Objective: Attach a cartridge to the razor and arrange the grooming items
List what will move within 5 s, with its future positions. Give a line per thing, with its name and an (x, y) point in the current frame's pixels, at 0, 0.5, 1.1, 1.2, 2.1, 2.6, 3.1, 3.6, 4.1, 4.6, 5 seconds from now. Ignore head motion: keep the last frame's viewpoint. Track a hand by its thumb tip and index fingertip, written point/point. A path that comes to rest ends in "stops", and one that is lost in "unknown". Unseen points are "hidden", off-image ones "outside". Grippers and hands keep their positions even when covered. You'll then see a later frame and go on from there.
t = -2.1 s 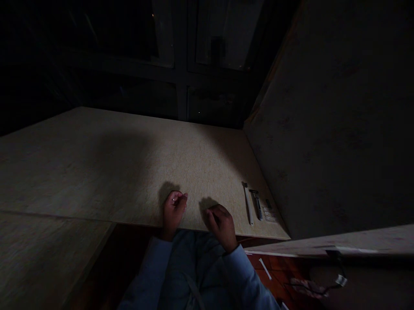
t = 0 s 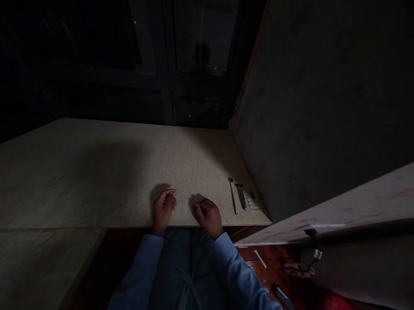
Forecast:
right hand: (196, 205)/(194, 209) (197, 204)/(194, 209) (199, 202)/(196, 207) (199, 201)/(196, 206) (202, 200)/(198, 204) (202, 200)/(197, 204) (200, 201)/(196, 206) (198, 204)/(195, 210) (198, 204)/(195, 209) (200, 204)/(197, 209) (225, 212)/(222, 212)

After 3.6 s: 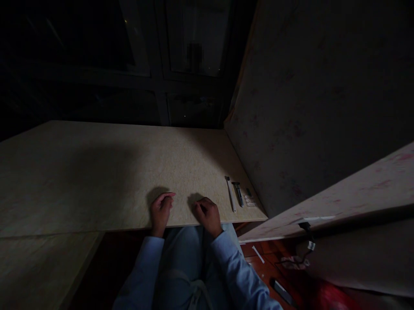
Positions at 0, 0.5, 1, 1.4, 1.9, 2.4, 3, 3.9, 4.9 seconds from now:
clear plastic cartridge case: (250, 201) (250, 201) (250, 201) (250, 201) (251, 201) (253, 204) (224, 198) (187, 198) (184, 196)
left hand: (170, 198)/(174, 196) (170, 199)/(174, 196) (170, 199)/(173, 196) (170, 198)/(173, 196) (171, 198)/(173, 196) (171, 198)/(173, 196) (170, 199)/(174, 196) (186, 200)/(187, 200) (183, 196)/(182, 194)
right hand: (196, 203)/(194, 209) (196, 204)/(193, 209) (198, 203)/(196, 209) (223, 209)/(220, 210) (250, 204)/(253, 201) (251, 205)/(254, 201) (222, 202)/(225, 196) (192, 208)/(193, 197) (249, 196)/(244, 192)

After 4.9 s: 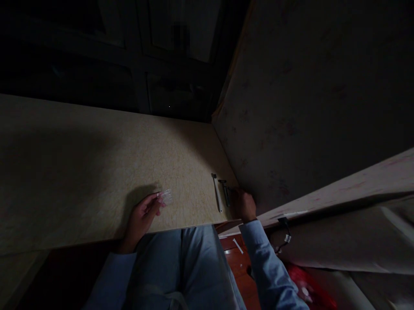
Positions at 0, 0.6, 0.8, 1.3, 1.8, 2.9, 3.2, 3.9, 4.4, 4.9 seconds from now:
razor cartridge with teal strip: hidden (233, 190) (219, 190) (169, 198) (164, 198) stops
right hand: (235, 195)/(230, 191) (236, 196)/(231, 191) (222, 196)/(219, 190) (177, 198)/(171, 195) (172, 198)/(165, 197) (168, 199)/(167, 195) stops

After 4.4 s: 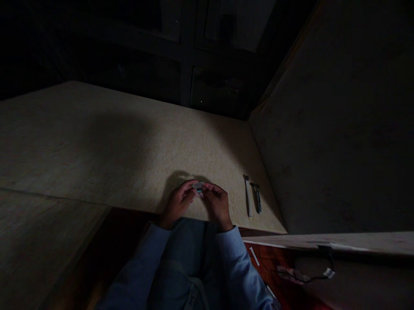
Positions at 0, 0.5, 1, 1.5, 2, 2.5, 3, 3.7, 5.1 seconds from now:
clear plastic cartridge case: (199, 188) (199, 188) (199, 188) (200, 188) (199, 188) (198, 188) (198, 185) (185, 182) (158, 178)
razor cartridge with teal strip: (199, 189) (199, 190) (199, 189) (200, 189) (199, 189) (198, 189) (198, 186) (186, 183) (158, 178)
left hand: (196, 190)/(198, 183) (196, 190)/(197, 183) (196, 191)/(198, 183) (196, 191)/(200, 183) (196, 191)/(199, 183) (195, 188)/(198, 181) (194, 186)/(196, 177) (182, 185)/(183, 176) (161, 180)/(152, 171)

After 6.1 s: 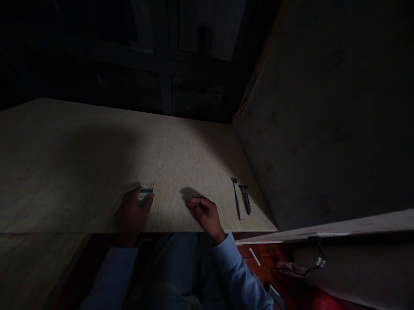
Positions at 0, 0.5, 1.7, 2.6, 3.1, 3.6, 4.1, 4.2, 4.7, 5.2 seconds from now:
clear plastic cartridge case: (147, 190) (162, 193) (172, 191) stops
razor cartridge with teal strip: (147, 191) (162, 194) (172, 192) stops
white toothbrush: (237, 199) (236, 194) (185, 199) (178, 194) (182, 197) (179, 196) (177, 195) (177, 195) (185, 196) (184, 195)
black and silver razor: (246, 200) (245, 194) (194, 196) stops
left hand: (150, 194)/(142, 188) (165, 197)/(157, 190) (173, 196)/(167, 191) (177, 203)/(178, 202) (184, 204)/(183, 202) (178, 204)/(182, 202) (173, 204)/(177, 201) (176, 204)/(178, 203) (186, 205)/(185, 206) (184, 201)/(182, 199)
right hand: (191, 203)/(188, 202) (239, 201)/(236, 195) (190, 197)/(187, 196) (202, 197)/(198, 192) (202, 197)/(197, 192) (202, 196)/(197, 193) (202, 197)/(197, 194) (202, 197)/(197, 193) (198, 198)/(196, 192) (197, 199)/(195, 193)

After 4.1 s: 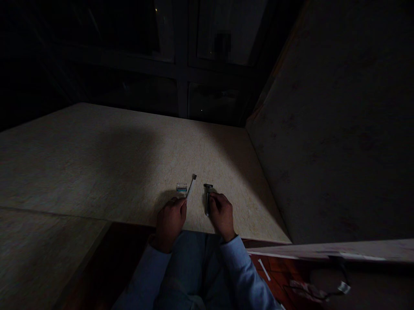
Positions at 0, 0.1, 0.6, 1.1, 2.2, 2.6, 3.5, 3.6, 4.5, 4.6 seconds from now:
left hand: (184, 203)/(187, 200) (186, 202)/(188, 202) (196, 205)/(195, 206) (194, 201)/(193, 198) (167, 187)/(166, 182) (163, 188)/(164, 184) stops
right hand: (212, 198)/(207, 195) (212, 198)/(207, 194) (208, 199)/(206, 193) (207, 200)/(205, 193) (213, 197)/(209, 195) (226, 201)/(221, 199) (230, 212)/(225, 209) stops

